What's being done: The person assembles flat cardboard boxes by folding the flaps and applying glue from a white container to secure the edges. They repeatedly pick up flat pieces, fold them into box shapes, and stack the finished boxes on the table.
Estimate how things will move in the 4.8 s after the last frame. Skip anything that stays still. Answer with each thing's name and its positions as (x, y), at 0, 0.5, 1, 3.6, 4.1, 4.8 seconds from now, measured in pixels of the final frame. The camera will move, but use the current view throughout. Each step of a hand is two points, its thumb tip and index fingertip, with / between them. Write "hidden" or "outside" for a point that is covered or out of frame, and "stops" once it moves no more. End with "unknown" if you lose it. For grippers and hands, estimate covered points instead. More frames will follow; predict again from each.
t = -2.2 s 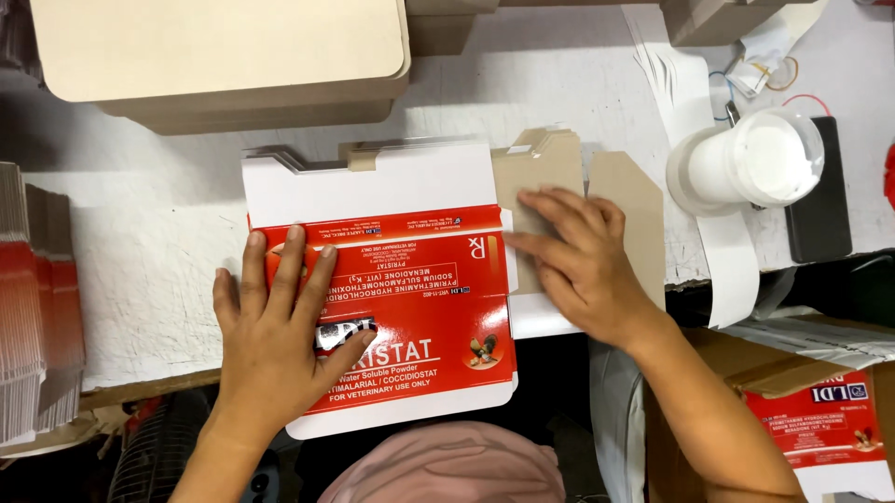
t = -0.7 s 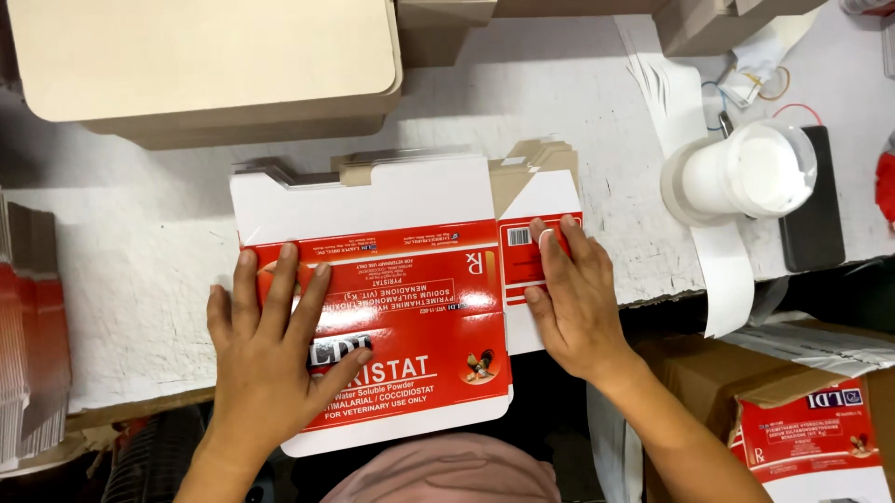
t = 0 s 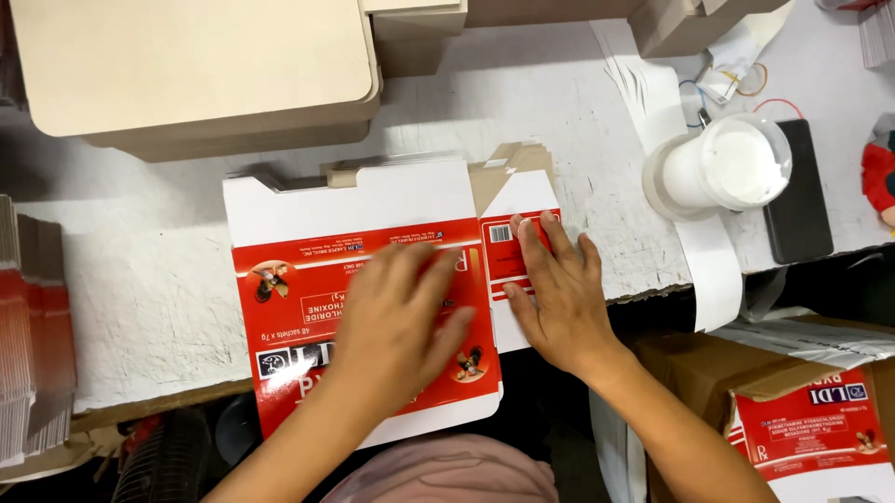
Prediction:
red and white Pyristat carton: (389, 300) (385, 304) (384, 309) (390, 367) stops
red and white Pyristat carton: (217, 56) (217, 56) (217, 56) (371, 304) (251, 282) (299, 284)
left hand: (454, 304)/(437, 247) (503, 324)/(492, 269) (507, 319)/(502, 260) unknown
right hand: (510, 286)/(529, 221) (506, 286)/(526, 222) (341, 142)/(296, 35) (528, 257)/(542, 190) stops

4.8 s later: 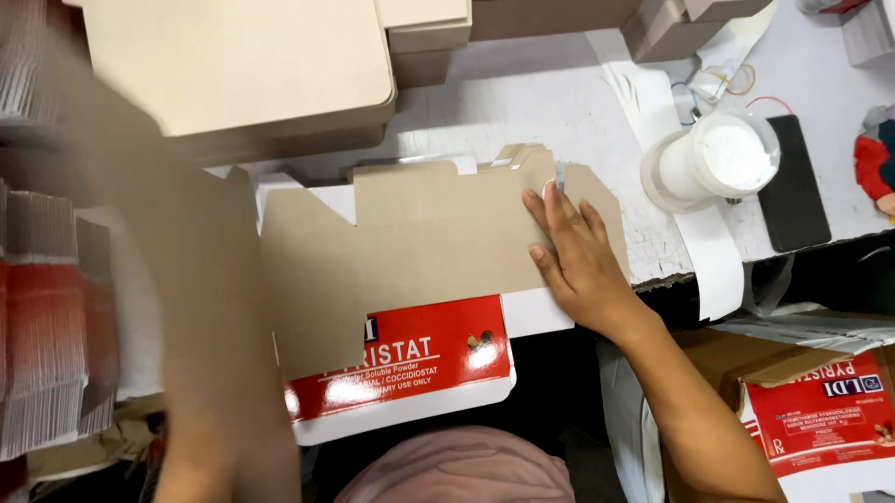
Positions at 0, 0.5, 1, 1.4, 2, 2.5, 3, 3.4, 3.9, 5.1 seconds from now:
red and white Pyristat carton: (329, 265) (412, 288) (413, 285) (405, 294) (412, 284) (407, 289) (397, 287) (396, 288) (404, 280) (400, 289)
left hand: (333, 339)/(326, 271) (370, 315)/(333, 249) (377, 315)/(338, 250) (366, 327)/(327, 262) (415, 429)/(387, 335) (415, 443)/(385, 340) (418, 447)/(387, 345) (419, 446)/(387, 344) (376, 376)/(346, 310) (359, 336)/(323, 273)
right hand: (534, 248)/(552, 181) (539, 249)/(556, 177) (544, 250)/(564, 180) (686, 202)/(745, 139) (699, 200)/(731, 166) (633, 252)/(610, 226) (521, 250)/(499, 234) (536, 293)/(505, 276) (676, 269)/(672, 203) (516, 279)/(531, 221)

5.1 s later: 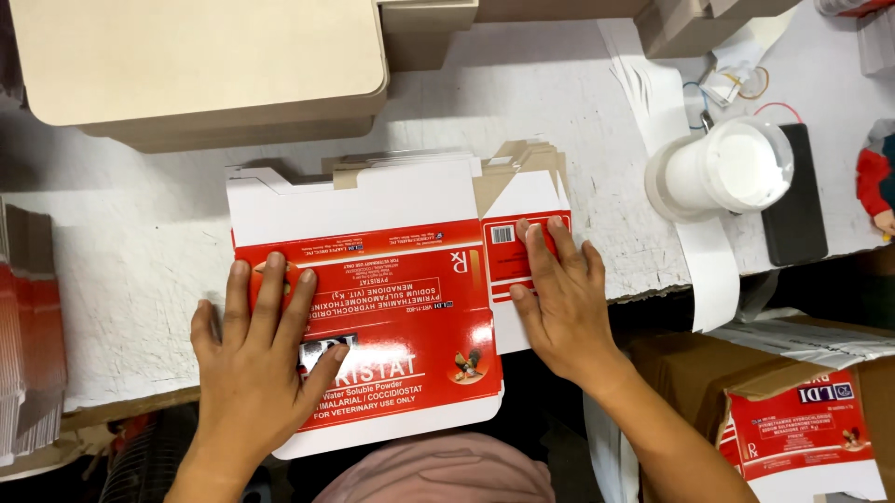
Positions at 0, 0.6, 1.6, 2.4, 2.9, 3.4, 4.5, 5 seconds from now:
red and white Pyristat carton: (392, 300) (378, 318) (360, 314) (227, 324) hidden hidden hidden hidden
red and white Pyristat carton: (231, 56) (231, 56) outside (427, 292) (389, 298) stops
left hand: (345, 346)/(306, 276) (503, 301)/(490, 238) (503, 300)/(490, 236) (503, 328)/(484, 264) unknown
right hand: (514, 288)/(532, 227) (512, 276)/(538, 191) outside (506, 439)/(451, 393) (519, 251)/(518, 190) (521, 247)/(533, 176) (516, 271)/(506, 213) (519, 258)/(488, 237)

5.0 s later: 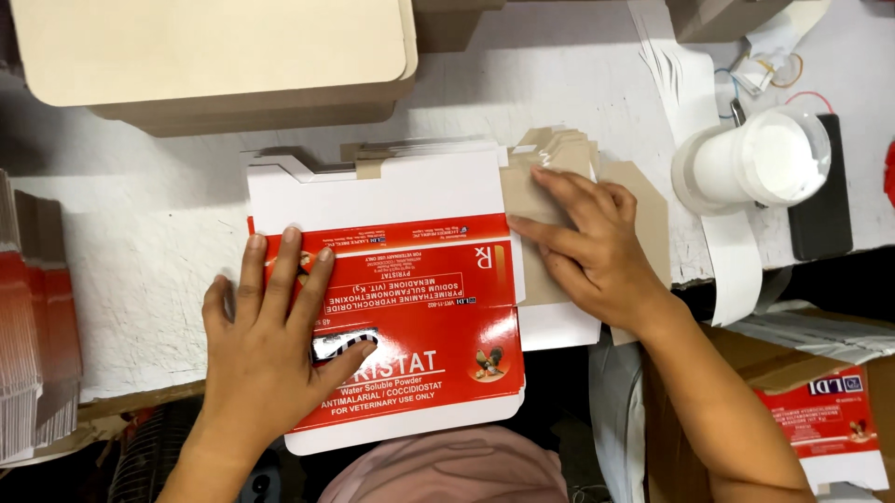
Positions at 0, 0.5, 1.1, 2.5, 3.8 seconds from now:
left hand: (369, 346)/(324, 255) (370, 347)/(322, 256) (481, 174)/(469, 140) (463, 147)/(458, 153) (460, 166)/(468, 145)
right hand: (548, 253)/(517, 230) (554, 257)/(520, 236) (558, 247)/(564, 166) (564, 321)/(527, 300) (534, 275)/(559, 205)

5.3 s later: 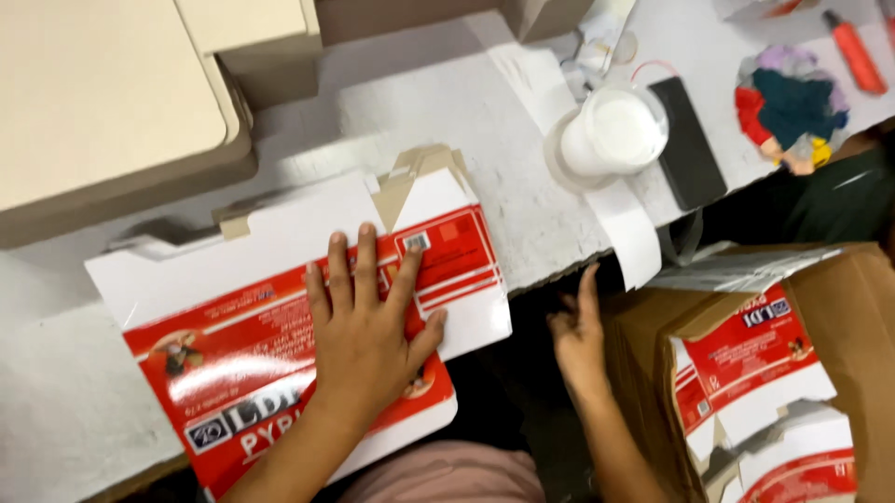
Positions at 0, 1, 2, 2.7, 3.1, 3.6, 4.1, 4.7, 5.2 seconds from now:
stack of folded red and white cartons: hidden (321, 333) (382, 311) (344, 175) (404, 232) (335, 240) outside outside outside
left hand: (441, 309)/(412, 244) (458, 406)/(430, 340) (169, 435)/(154, 387) (80, 425)/outside (117, 434)/(65, 373) (140, 396)/(91, 334) outside outside outside
right hand: (556, 314)/(597, 262) (412, 246)/(428, 174) (478, 233)/(506, 143) (468, 212)/(522, 109) (463, 264)/(521, 118) (460, 236)/(492, 122) outside outside outside

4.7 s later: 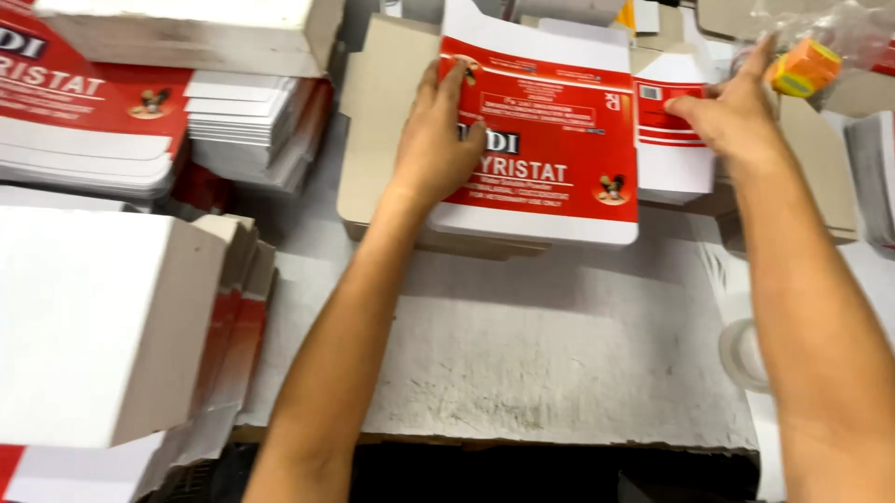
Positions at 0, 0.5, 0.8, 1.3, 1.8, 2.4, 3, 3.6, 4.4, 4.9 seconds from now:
stack of folded red and white cartons: (559, 126) (583, 130) (574, 127) (566, 150) (561, 147) stops
worn white rectangular block: (189, 31) (189, 31) (213, 8) (623, 67) (641, 109) (665, 115) stops
bundle of flat red and white cartons: (119, 98) (119, 98) (119, 98) (119, 98) (119, 98) (161, 78) (157, 64) (142, 42) (138, 48) (626, 244)
left hand: (479, 128)/(459, 59) (495, 138)/(480, 83) (502, 143)/(487, 109) (489, 148)/(467, 84) (482, 134)/(463, 74) (405, 443)/(400, 396) (361, 460)/(353, 418) (358, 467)/(349, 433) (326, 476)/(319, 444) (369, 359)/(406, 341)
right hand: (678, 103)/(774, 34) (239, 62)/outside (243, 79)/outside (610, 122)/(661, 13) (634, 151)/(736, 18) (279, 78)/(293, 59) (290, 23)/(309, 37) outside/(275, 4) outside (876, 312)/(867, 275)

